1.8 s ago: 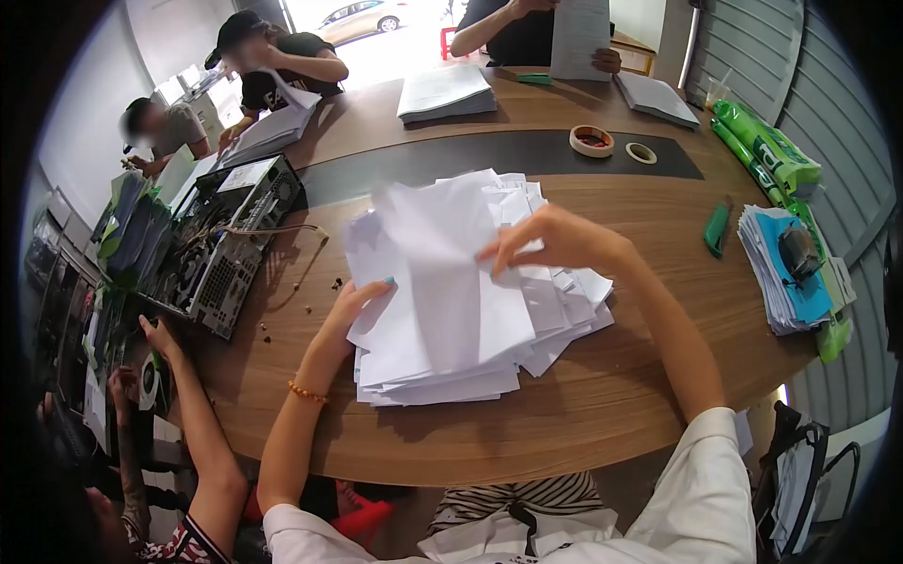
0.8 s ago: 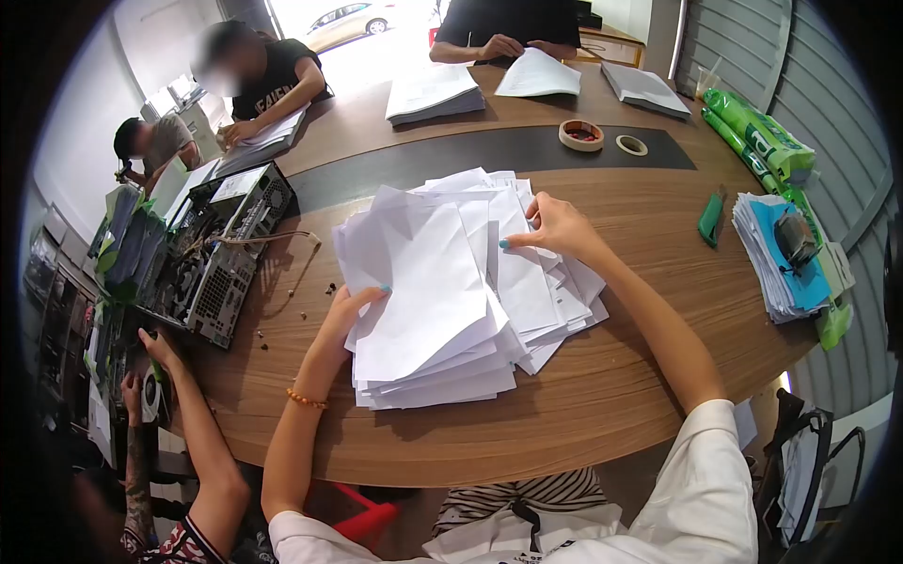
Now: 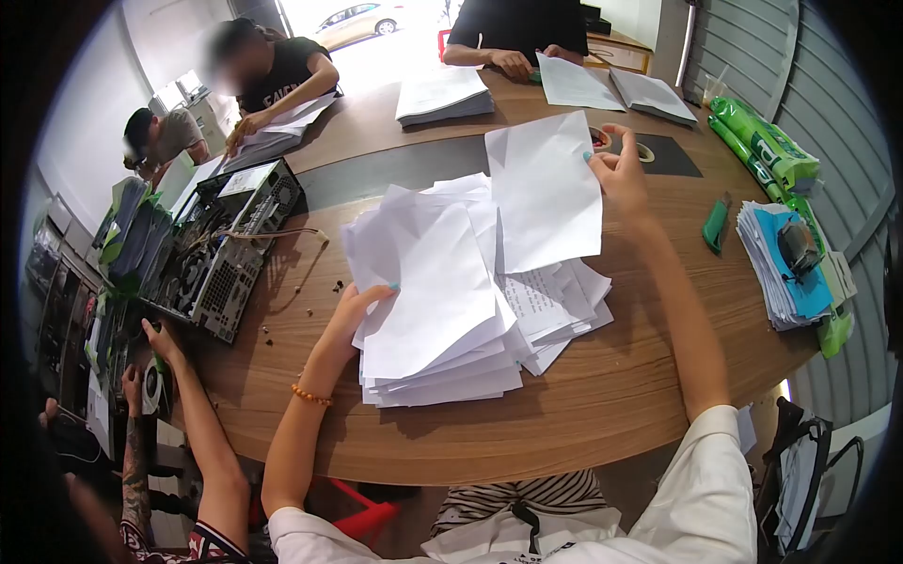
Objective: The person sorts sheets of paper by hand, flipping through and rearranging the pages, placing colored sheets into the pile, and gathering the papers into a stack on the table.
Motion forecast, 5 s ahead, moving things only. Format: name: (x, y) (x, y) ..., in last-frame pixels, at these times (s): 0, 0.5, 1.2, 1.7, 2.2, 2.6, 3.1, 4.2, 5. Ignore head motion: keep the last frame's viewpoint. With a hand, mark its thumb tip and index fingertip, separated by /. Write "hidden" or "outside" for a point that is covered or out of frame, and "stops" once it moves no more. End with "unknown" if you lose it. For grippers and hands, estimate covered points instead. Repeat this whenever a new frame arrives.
stack of white paper: (432, 310) (433, 317) (433, 322) (436, 308) (433, 309) (439, 333) (435, 316) (434, 307) (434, 307)
white printed sheet: (545, 192) (482, 171) (426, 285) (432, 290) (432, 292) (434, 320) hidden hidden hidden
white sheet with text: (536, 293) (536, 293) (536, 293) (530, 277) (521, 217) (412, 243) (420, 281) (428, 276) (429, 279)
white printed sheet: hidden hidden hidden hidden hidden hidden (527, 292) (529, 276) (552, 176)
left hand: (392, 288)/(396, 283) (391, 289)/(394, 284) (381, 273)/(395, 275) (394, 289)/(395, 285) (390, 287)/(394, 283) (392, 289)/(397, 286) (366, 264)/(394, 270) (390, 288)/(395, 281) (391, 289)/(396, 282)
right hand: (595, 153)/(597, 134) (564, 152)/(542, 131) (477, 272)/(451, 247) (515, 252)/(538, 244) (549, 196)/(553, 190) (494, 246)/(471, 238) (496, 281)/(476, 285) (516, 238)/(529, 241) (604, 141)/(605, 131)

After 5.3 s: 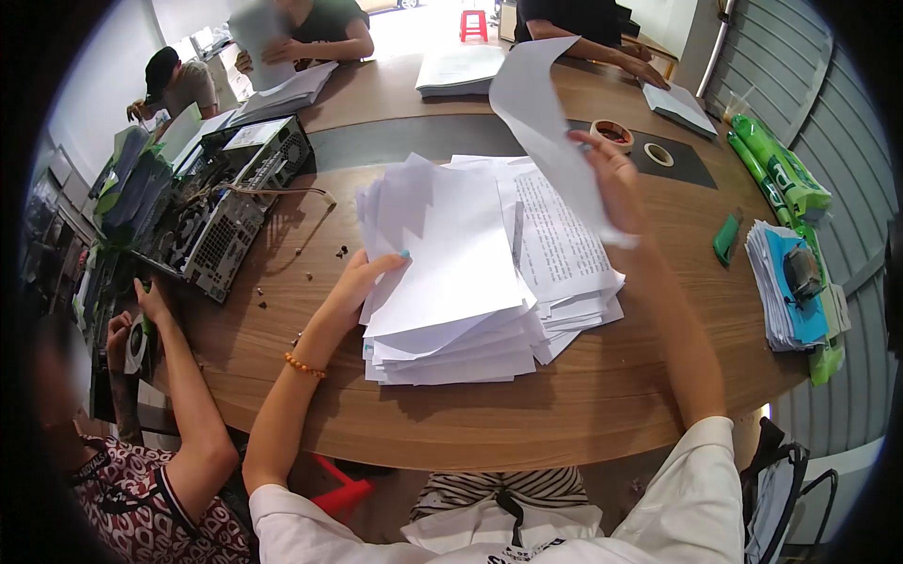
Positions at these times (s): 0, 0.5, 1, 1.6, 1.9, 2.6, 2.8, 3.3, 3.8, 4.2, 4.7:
stack of white paper: (444, 282) (441, 293) (445, 287) (447, 298) (448, 293) (447, 285) (447, 286) (447, 283) (445, 290) (448, 311) (447, 308)
white printed sheet: (553, 134) (441, 262) (444, 258) hidden hidden hidden hidden hidden hidden hidden hidden
white sheet with text: (557, 240) (557, 240) (562, 216) (466, 266) (460, 245) (458, 255) (459, 256) (459, 257) (455, 269) (466, 297) hidden
sheet with teal picture: hidden hidden hidden hidden (541, 280) (530, 243) (529, 224) (582, 164) (495, 167) (437, 199) (448, 229)
right hand: (583, 149)/(568, 133) (485, 253)/(489, 220) (578, 199)/(581, 198) (524, 267)/(513, 264) (521, 266)/(517, 265) (527, 214)/(534, 208) (542, 207)/(544, 210) (636, 146)/(633, 124) (568, 175)/(553, 154) (500, 245)/(494, 234) (501, 247)/(491, 223)

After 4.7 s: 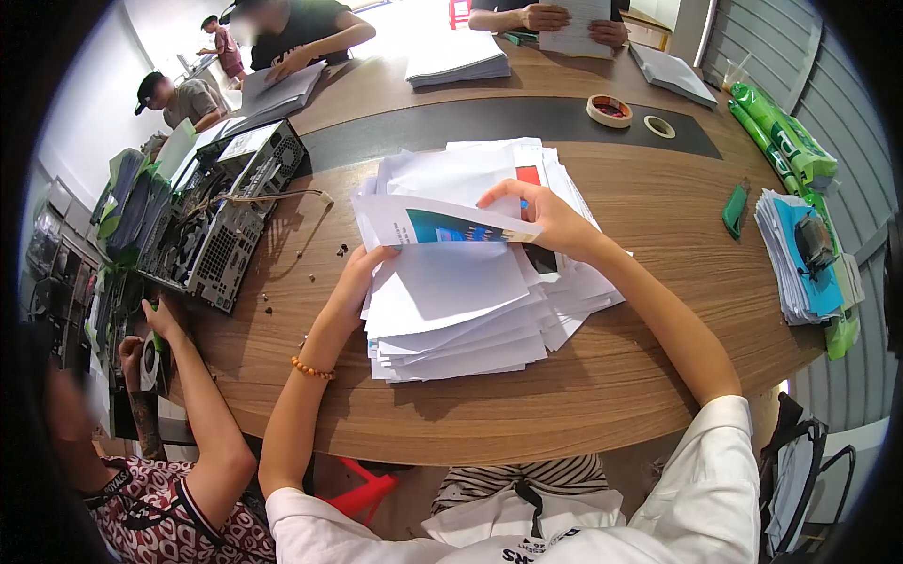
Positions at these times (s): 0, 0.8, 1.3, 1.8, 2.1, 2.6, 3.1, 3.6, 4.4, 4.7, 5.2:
stack of white paper: (451, 299) (452, 279) (452, 278) (454, 305) (452, 290) (452, 277) (451, 277) (452, 276) (450, 278) (452, 298) (450, 279)
sheet with teal picture: (444, 219) (449, 250) (448, 249) (442, 307) hidden hidden hidden hidden hidden hidden hidden
sheet with red and blue picture: (536, 226) (534, 220) (534, 187) (467, 229) (443, 243) (448, 248) (449, 248) (449, 247) (447, 250) (448, 295) hidden
white printed sheet: hidden hidden hidden hidden (548, 266) (543, 243) (549, 235) (548, 214) (569, 103) (445, 192) (448, 251)
right hand: (500, 233)/(489, 209) (544, 197)/(567, 181) (566, 169)/(567, 162) (538, 250)/(515, 247) (522, 246)/(498, 246) (528, 215)/(538, 197) (540, 211)/(552, 221) (557, 199)/(571, 205) (632, 106)/(626, 83) (515, 201)/(488, 185) (522, 183)/(531, 173)

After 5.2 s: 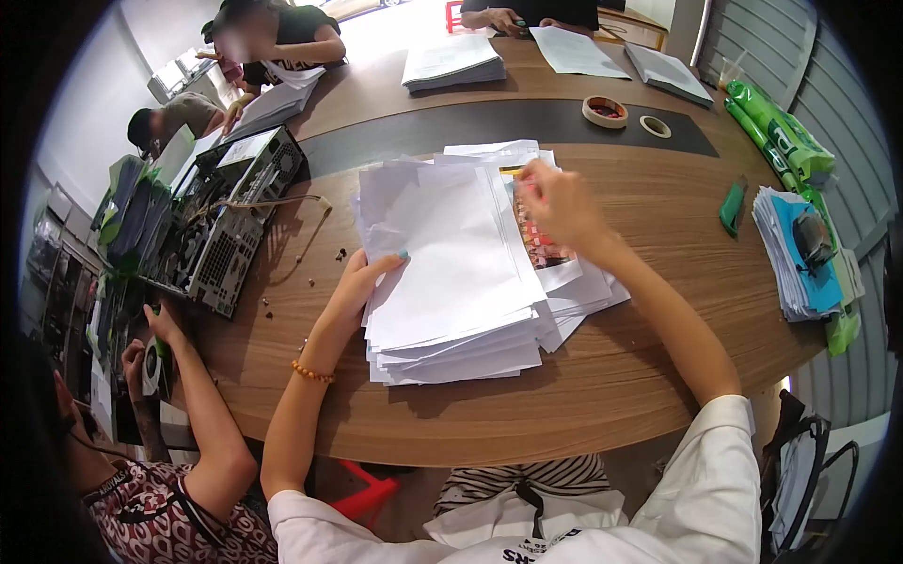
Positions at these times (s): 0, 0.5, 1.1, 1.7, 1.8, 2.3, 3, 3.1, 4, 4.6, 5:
sheet with red and orange picture: (539, 228) (543, 185) (447, 261) (449, 262) (448, 263) (449, 263) (449, 262) (449, 262) (439, 270) hidden hidden
creased white sheet: hidden hidden hidden (540, 226) (538, 225) (529, 210) (535, 174) (539, 168) (540, 101) (464, 254) (455, 260)
white sheet with text: hidden hidden hidden hidden hidden hidden hidden hidden (541, 234) (537, 336) (562, 194)
right hand: (517, 186)/(527, 176) (566, 160)/(565, 166) (515, 244)/(491, 239) (543, 182)/(537, 173) (534, 204)/(540, 184) (541, 204)/(550, 212) (558, 181)/(565, 192) (565, 173)/(573, 187) (573, 152)/(553, 147) (502, 222)/(527, 233) (581, 146)/(578, 150)

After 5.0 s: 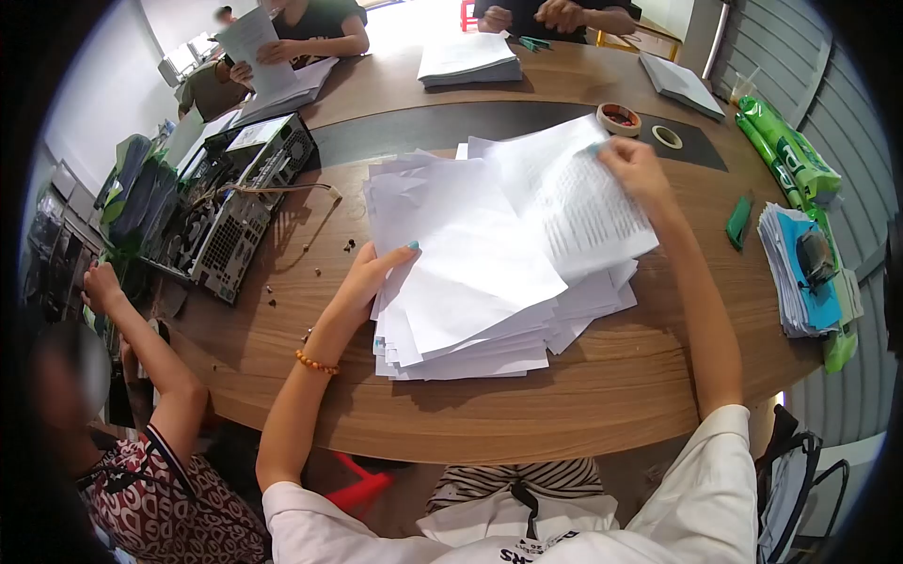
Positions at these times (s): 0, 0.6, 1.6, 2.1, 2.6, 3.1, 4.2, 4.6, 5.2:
stack of white paper: (454, 282) (452, 287) (452, 282) (463, 285) (474, 273) (433, 296) (458, 280) (454, 285) (449, 279)
white sheet with text: (576, 197) (480, 278) (442, 268) (436, 274) (449, 267) hidden hidden hidden hidden
white paper sheet: (537, 161) (537, 161) (543, 158) (589, 142) (571, 156) (443, 232) (451, 243) hidden hidden
white sheet with text: hidden hidden hidden hidden hidden hidden (595, 144) (451, 245) (444, 250)
left hand: (411, 247)/(413, 242) (398, 229)/(411, 231) (420, 259)/(424, 239) (414, 262)/(422, 243) (415, 262)/(425, 241) (373, 268)/(382, 246) (407, 249)/(412, 241) (397, 244)/(409, 242) (400, 249)/(405, 244)
right hand: (596, 152)/(593, 155) (545, 252)/(533, 269) (581, 180)/(590, 191) (633, 127)/(633, 136) (505, 150)/(498, 157) (497, 191)/(498, 204) (637, 113)/(632, 108) (528, 235)/(489, 242) (558, 192)/(561, 183)

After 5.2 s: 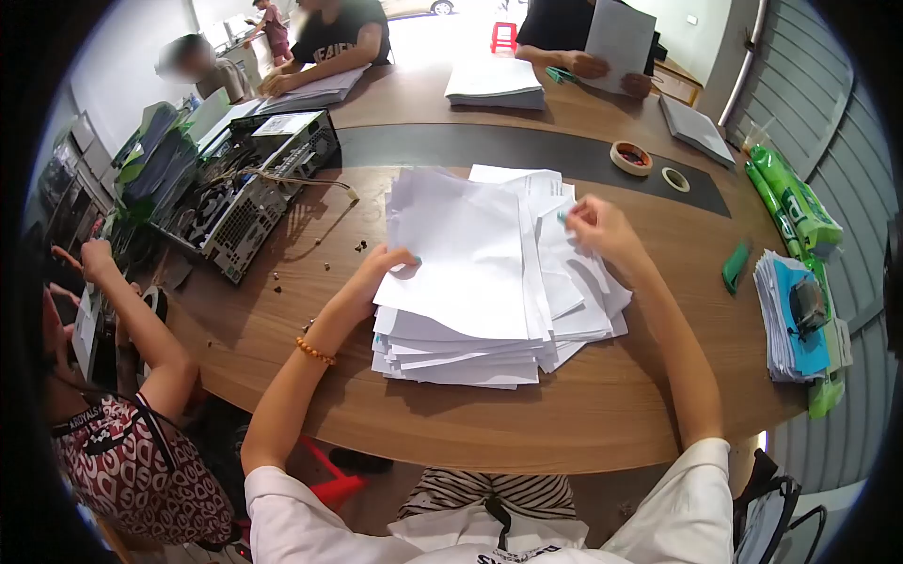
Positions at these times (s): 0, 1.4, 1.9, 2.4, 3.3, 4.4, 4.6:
white printed sheet: (562, 261) (570, 222) (598, 136) (459, 259) (463, 263) hidden hidden
white paper sheet: hidden hidden (565, 232) (565, 232) (577, 199) (472, 261) (475, 261)
left hand: (414, 253)/(418, 250) (418, 256)/(420, 254) (417, 257)/(420, 254) (412, 235)/(431, 244) (425, 257)/(432, 247) stops
right hand: (568, 220)/(571, 212) (595, 213)/(596, 225) (658, 150)/(662, 125) (524, 269)/(509, 240) (619, 195)/(616, 197) (580, 218)/(589, 212) (573, 235)/(591, 224)

